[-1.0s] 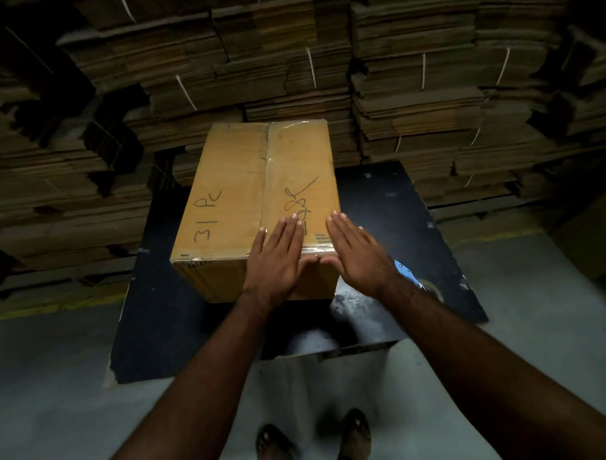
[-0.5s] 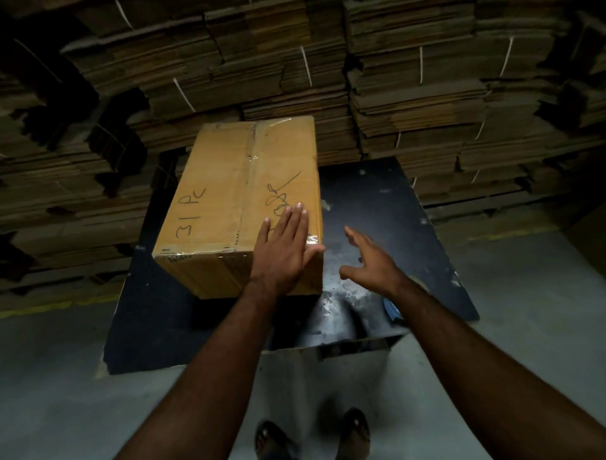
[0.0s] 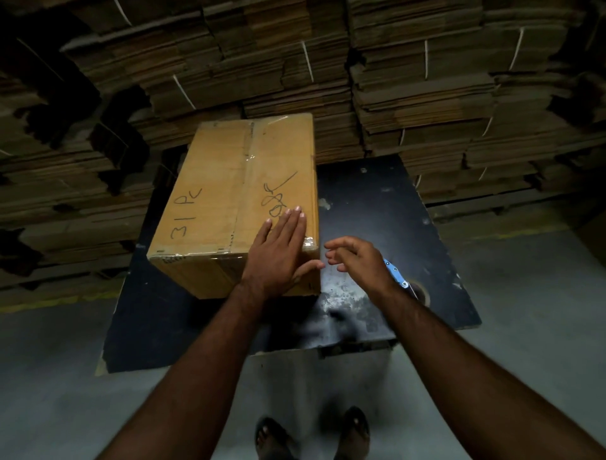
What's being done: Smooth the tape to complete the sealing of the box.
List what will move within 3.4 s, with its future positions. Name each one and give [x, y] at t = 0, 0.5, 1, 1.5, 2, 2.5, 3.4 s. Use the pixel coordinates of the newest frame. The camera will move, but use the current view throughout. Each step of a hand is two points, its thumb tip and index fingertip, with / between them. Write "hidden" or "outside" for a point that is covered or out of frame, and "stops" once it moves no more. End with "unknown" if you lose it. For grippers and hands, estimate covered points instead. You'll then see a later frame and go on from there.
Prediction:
brown cardboard box with handwriting: [242, 201] [243, 203] [240, 197] [230, 203] [226, 206] [226, 203] [231, 208]
left hand: [319, 256]/[299, 216] [329, 254]/[300, 221] [293, 256]/[296, 222] [284, 256]/[291, 226] [278, 259]/[292, 228] [284, 256]/[292, 226] [182, 227]/[164, 214]
right hand: [340, 251]/[328, 247] [343, 250]/[333, 242] [288, 257]/[321, 244] [288, 264]/[320, 250] [287, 260]/[315, 246] [281, 253]/[315, 245] [271, 217]/[303, 197]

